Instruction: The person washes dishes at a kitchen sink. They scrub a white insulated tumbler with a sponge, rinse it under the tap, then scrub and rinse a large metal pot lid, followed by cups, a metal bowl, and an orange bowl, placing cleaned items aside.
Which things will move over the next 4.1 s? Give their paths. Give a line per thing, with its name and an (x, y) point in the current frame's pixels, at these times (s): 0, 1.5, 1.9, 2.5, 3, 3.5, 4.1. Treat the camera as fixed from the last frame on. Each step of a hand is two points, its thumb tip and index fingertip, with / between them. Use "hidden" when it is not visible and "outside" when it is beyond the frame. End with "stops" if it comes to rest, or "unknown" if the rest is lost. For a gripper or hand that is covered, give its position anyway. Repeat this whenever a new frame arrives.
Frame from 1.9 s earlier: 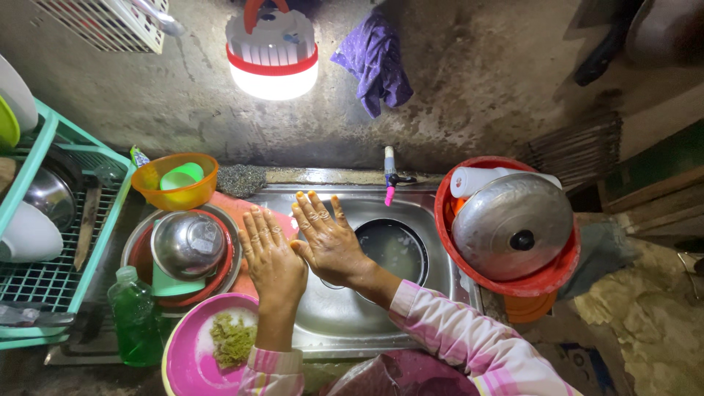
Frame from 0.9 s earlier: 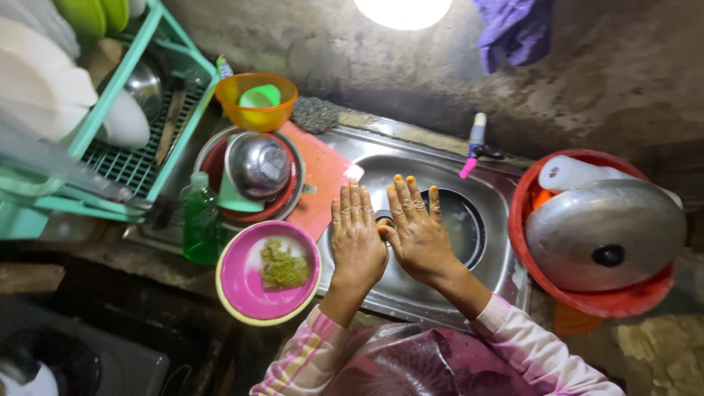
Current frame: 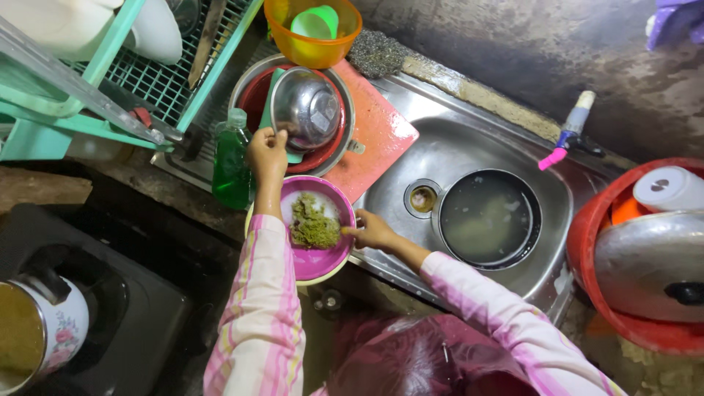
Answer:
small steel bowl: (305, 108) (379, 207) (378, 206) (357, 245) (350, 203) (356, 189) (380, 202)
green scrubbing sponge: (313, 223) (376, 158) (377, 168) (344, 186) (385, 184) (354, 189) (360, 194)
pink plastic basin: (306, 230) (343, 215) stops
left hand: (285, 130)/(276, 130) (356, 192)/(361, 183) (360, 197)/(363, 188) (341, 198)/(346, 187) (328, 186)/(340, 180) (328, 194)/(323, 177) (340, 200)/(338, 185)
right hand: (348, 226)/(351, 218) (366, 144)/(361, 140) (358, 149)/(362, 142) (347, 215)/(346, 195) (369, 194)/(377, 184) (350, 206)/(352, 186) (356, 210)/(349, 193)

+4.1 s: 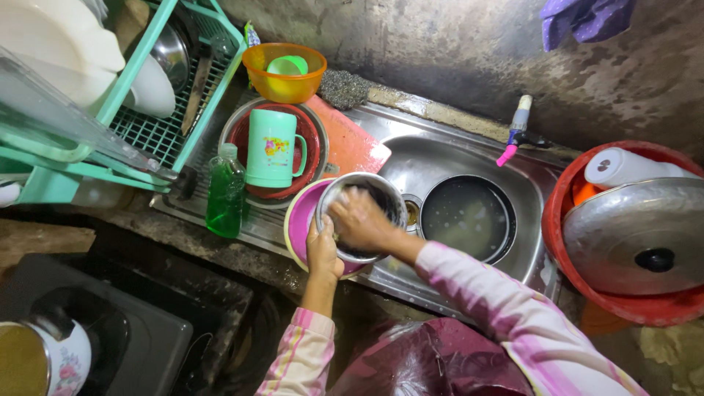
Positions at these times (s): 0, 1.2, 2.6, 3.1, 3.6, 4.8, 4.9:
small steel bowl: (363, 215) (398, 206) (399, 191) stops
green scrubbing sponge: (343, 209) (402, 177) (358, 211) (354, 212) stops
orange plastic bowl: (285, 73) (282, 54) (360, 126) (375, 105) (375, 105) (439, 129) (445, 135)
small green cup: (287, 67) (287, 67) (287, 67) (377, 129) (421, 148) (414, 159) (414, 159)
left hand: (327, 218)/(324, 206) (315, 105)/(308, 99) (366, 174)/(356, 154) (381, 154)/(383, 154) (408, 186)/(406, 186) (407, 199)/(400, 168) (420, 200)/(413, 153)
right hand: (341, 224)/(334, 209) (398, 191)/(414, 183) (364, 233)/(363, 221) (462, 207)/(460, 206) (461, 189)/(450, 187) (429, 170)/(428, 168) (436, 169)/(435, 165)

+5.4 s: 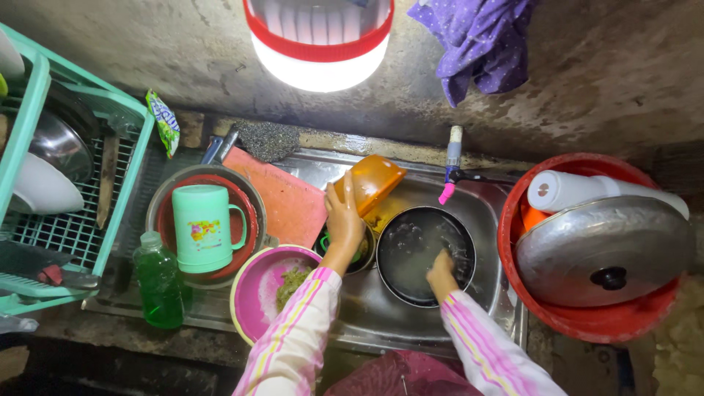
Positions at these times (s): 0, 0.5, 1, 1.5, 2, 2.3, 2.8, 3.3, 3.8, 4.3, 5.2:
small steel bowl: (354, 251) (354, 251) (344, 252) (358, 207) (379, 176) (358, 174) (312, 172) (314, 165) (319, 163) (306, 172) (336, 248)
pink plastic basin: (282, 295) (282, 295) (282, 295) (282, 295) (282, 295) (282, 295) (289, 298) (304, 294) (311, 298) (311, 298) (273, 306)
orange plastic bowl: (370, 185) (351, 179) (294, 177) (298, 176) (299, 175) (300, 176) (311, 174) (314, 167) (319, 166) (307, 174) (337, 249)
small green cup: (354, 249) (354, 249) (354, 249) (354, 249) (364, 179) (355, 178) (313, 170) (313, 166) (319, 164) (308, 171) (340, 248)
left hand: (354, 215)/(348, 173) (332, 205)/(336, 169) (293, 206)/(257, 192) (289, 200)/(286, 196) (292, 203)/(284, 194) (293, 204)/(287, 198) (260, 286)/(236, 280) (264, 301)/(251, 288) (234, 264)/(218, 274) (240, 274)/(223, 274) (239, 318)/(235, 302)
right hand: (433, 237)/(427, 236) (368, 228)/(368, 223) (359, 220)/(359, 216) (381, 185)/(376, 175) (400, 147)/(397, 142) (388, 149)/(390, 144) (358, 179)/(357, 176) (346, 183)/(339, 183) (335, 203)/(338, 181) (327, 191)/(323, 189) (367, 248)/(367, 240)

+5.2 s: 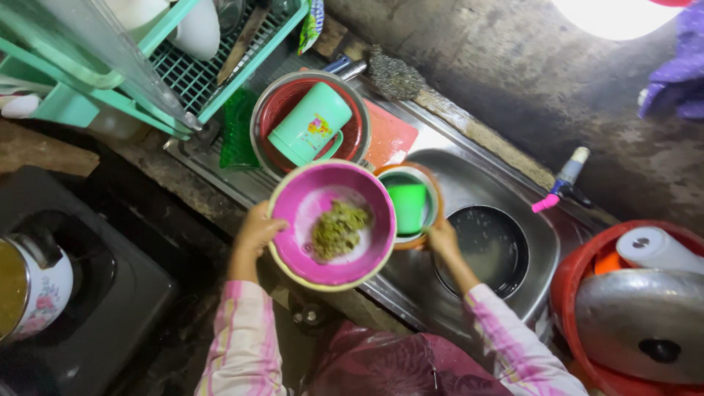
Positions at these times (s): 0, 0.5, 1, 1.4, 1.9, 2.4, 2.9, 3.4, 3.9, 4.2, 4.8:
small steel bowl: (407, 205) (336, 229) stops
pink plastic basin: (332, 225) (386, 155) (431, 129) (419, 130) stops
orange plastic bowl: (408, 206) (336, 231) stops
small green cup: (407, 207) (337, 229) stops
green dish soap bottle: (239, 129) (239, 129) (239, 129) (236, 108) (238, 156) (289, 227) (390, 186) (382, 164) (385, 174) (356, 165) (231, 171)
left hand: (288, 223)/(289, 208) (354, 170)/(342, 162) (280, 139)/(276, 132) (258, 131)/(214, 102) (264, 182)/(217, 160) (307, 264)/(273, 214) (374, 175)/(403, 190) (368, 143)/(398, 161) (372, 190)/(378, 182) (358, 196)/(352, 168) (252, 172)/(215, 168)
right hand: (420, 222)/(422, 216) (426, 197)/(418, 193) (440, 161)/(448, 152) (443, 168)/(448, 174) (386, 204)/(398, 197) (375, 215)/(382, 200) (406, 160)/(387, 159) (393, 146)/(381, 146) (389, 157)/(391, 139) (360, 179)/(366, 127) (372, 163)/(386, 121)

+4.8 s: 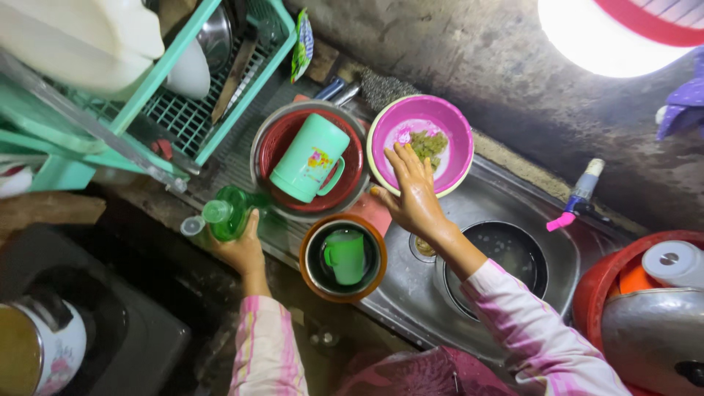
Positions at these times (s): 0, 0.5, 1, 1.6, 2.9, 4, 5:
green scrubbing sponge: (428, 147) (428, 147) (428, 147) (423, 152) (399, 163) (393, 211) (430, 136)
small green cup: (345, 256) (345, 256) (345, 256) (345, 256) (352, 225) (380, 169) (412, 211)
left hand: (255, 210)/(217, 210) (237, 203)/(198, 210) (237, 210)/(176, 227) (378, 192)/(372, 156) (320, 213)/(352, 203) (374, 176)/(388, 163) (380, 213)/(402, 201)
right hand: (375, 193)/(387, 151) (348, 218)/(364, 151) (329, 246)/(356, 168) (396, 181)/(402, 150) (410, 148)/(394, 147) (399, 221)/(405, 198) (431, 141)/(417, 141)

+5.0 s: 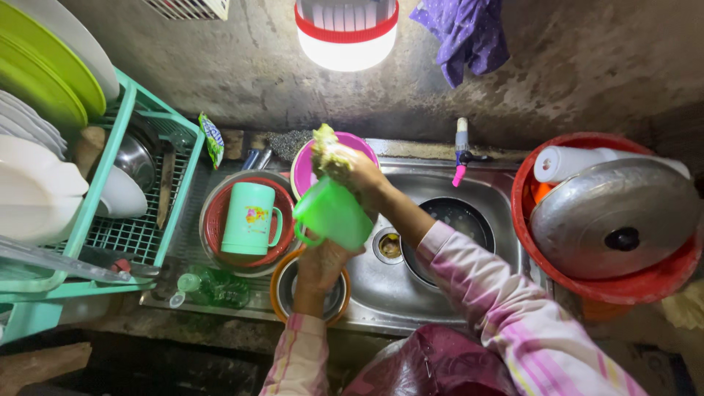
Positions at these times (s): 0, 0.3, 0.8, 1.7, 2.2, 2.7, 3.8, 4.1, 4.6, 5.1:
small steel bowl: (308, 288) (308, 288) (308, 288) (308, 288) (308, 288) (314, 277) (311, 266) (341, 223) (355, 232) (342, 221)
green scrubbing sponge: (331, 156) (309, 199) (304, 223) hidden hidden (350, 195) (360, 228) (334, 221) (346, 221) (375, 149)
small green cup: (332, 215) (328, 278) (342, 267) (346, 204) (344, 163) (332, 177) (332, 177) (332, 177) (332, 177) hidden
left hand: (310, 229)/(328, 212) (302, 244)/(339, 232) (316, 238)/(352, 238) (324, 192)/(330, 182) (328, 226)/(325, 231) (306, 272)/(302, 261) (294, 260)/(288, 243) (319, 228)/(305, 208) (322, 218)/(319, 200) (280, 209)/(301, 193)
right hand: (324, 157)/(316, 163) (309, 189)/(309, 175) (311, 200)/(302, 200) (338, 236)/(329, 215) (343, 187)/(354, 176) (346, 173)/(339, 181) (352, 241)/(350, 225) (328, 259)/(323, 232) (337, 238)/(332, 223) (358, 168)/(353, 157)

